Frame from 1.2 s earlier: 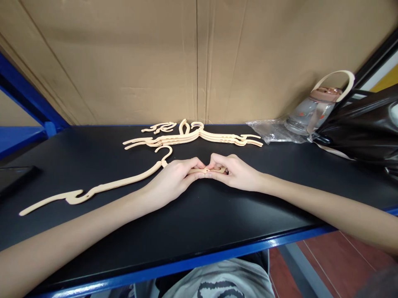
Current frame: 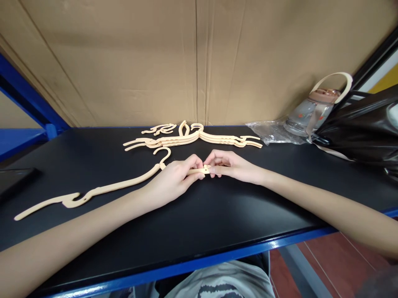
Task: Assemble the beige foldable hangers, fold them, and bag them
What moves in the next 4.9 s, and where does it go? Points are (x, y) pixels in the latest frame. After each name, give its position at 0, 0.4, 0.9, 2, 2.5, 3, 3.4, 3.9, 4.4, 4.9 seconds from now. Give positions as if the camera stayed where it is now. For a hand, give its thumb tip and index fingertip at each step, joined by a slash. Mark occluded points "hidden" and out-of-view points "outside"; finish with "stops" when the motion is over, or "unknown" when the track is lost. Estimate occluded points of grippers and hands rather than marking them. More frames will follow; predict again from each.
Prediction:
beige foldable hanger: (160, 166) (159, 167) (160, 167) (159, 164) (154, 164) (150, 163) (149, 162) (179, 128) (200, 122) (198, 127)
left hand: (204, 174)/(200, 174) (205, 172)/(202, 174) (204, 173)/(201, 176) (204, 174)/(203, 174) (202, 171)/(206, 170) (201, 172)/(204, 171) (200, 170)/(203, 171) (179, 144)/(185, 129) (161, 134)/(158, 136) (165, 141)/(160, 143)
right hand: (208, 173)/(207, 169) (208, 167)/(207, 168) (209, 171)/(211, 171) (209, 178)/(209, 175) (206, 179)/(216, 176) (205, 180)/(225, 176) (204, 178)/(222, 177) (219, 146)/(234, 150) (235, 132)/(239, 136) (232, 139)/(238, 141)

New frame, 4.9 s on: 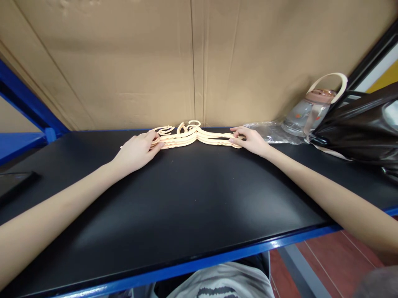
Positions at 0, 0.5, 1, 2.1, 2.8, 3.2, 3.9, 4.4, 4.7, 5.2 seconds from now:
left hand: (163, 143)/(158, 145) (162, 144)/(156, 146) (164, 146)/(159, 142) (164, 144)/(163, 144) (167, 143)/(166, 145) (166, 141)/(166, 142) (162, 142)/(160, 142) (168, 147)/(159, 146) (167, 148)/(158, 146) (153, 131)/(145, 130)
right hand: (230, 140)/(236, 142) (229, 140)/(235, 140) (229, 141)/(234, 142) (232, 143)/(236, 142) (231, 140)/(234, 140) (229, 143)/(232, 143) (229, 143)/(229, 143) (227, 143)/(228, 144) (228, 143)/(227, 144) (226, 137)/(228, 134)

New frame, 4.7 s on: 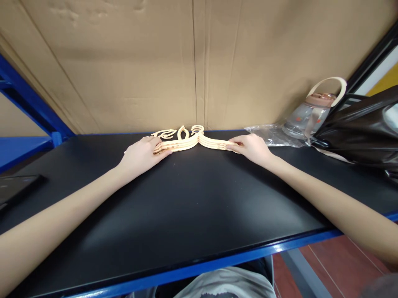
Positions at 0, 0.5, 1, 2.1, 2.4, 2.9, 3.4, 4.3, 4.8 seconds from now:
beige hanger hook: (167, 132) (167, 132) hidden (202, 169) (214, 180) (215, 177) (215, 177) (215, 177) (212, 174)
small beige hanger end pieces: (158, 134) (158, 134) hidden hidden hidden (200, 168) stops
beige hanger arm piece: (180, 132) (180, 132) (180, 132) (180, 132) (180, 132) (183, 128) (180, 119) (192, 159) (195, 161)
beige hanger arm piece: (187, 133) (187, 133) (187, 133) (187, 133) (187, 133) (189, 132) (180, 123) (191, 166) (165, 162)
left hand: (170, 151)/(161, 149) (156, 134)/(148, 133) unknown
right hand: (229, 146)/(228, 147) (228, 140)/(229, 138) (222, 147)/(223, 146) (222, 149)/(223, 150) (221, 151)/(221, 153) (222, 153)/(221, 155) (222, 153)/(221, 155) (215, 166)/(214, 164) (211, 192)/(207, 174)

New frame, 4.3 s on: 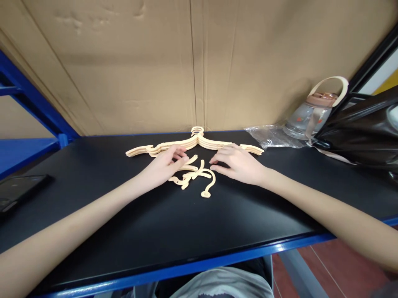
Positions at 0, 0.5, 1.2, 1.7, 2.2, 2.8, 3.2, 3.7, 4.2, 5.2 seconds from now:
beige hanger hook: (213, 178) (209, 176) (204, 162) (206, 160) (203, 166) (212, 159) (214, 151) (212, 148) stops
beige hanger arm piece: (190, 161) (193, 162) (193, 159) (193, 159) (193, 158) (192, 156) (193, 159) (186, 148) (185, 153) (194, 174)
beige hanger arm piece: (187, 168) (161, 165) stops
left hand: (191, 158)/(187, 154) (198, 176)/(200, 164) (194, 170)/(195, 166) (195, 170)/(196, 165) (193, 170)/(196, 166) (194, 171)/(196, 162) (197, 172)/(196, 163) (186, 161)/(194, 152) (184, 156)/(183, 157) (200, 174)/(198, 172)
right hand: (212, 167)/(211, 166) (208, 193)/(204, 176) (209, 171)/(206, 172) (209, 169)/(215, 175) (208, 180)/(201, 175) (208, 173)/(207, 176) (209, 169)/(206, 169) (211, 166)/(205, 168) (209, 168)/(201, 168) (206, 171)/(205, 171)

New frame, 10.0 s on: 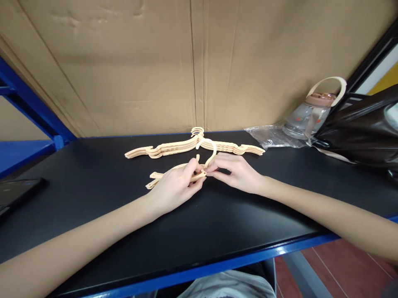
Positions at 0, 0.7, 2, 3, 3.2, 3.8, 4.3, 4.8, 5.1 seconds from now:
beige hanger hook: (214, 147) (214, 145) (215, 144) (216, 146) (216, 146) (213, 147) (212, 148) (212, 153) (208, 157)

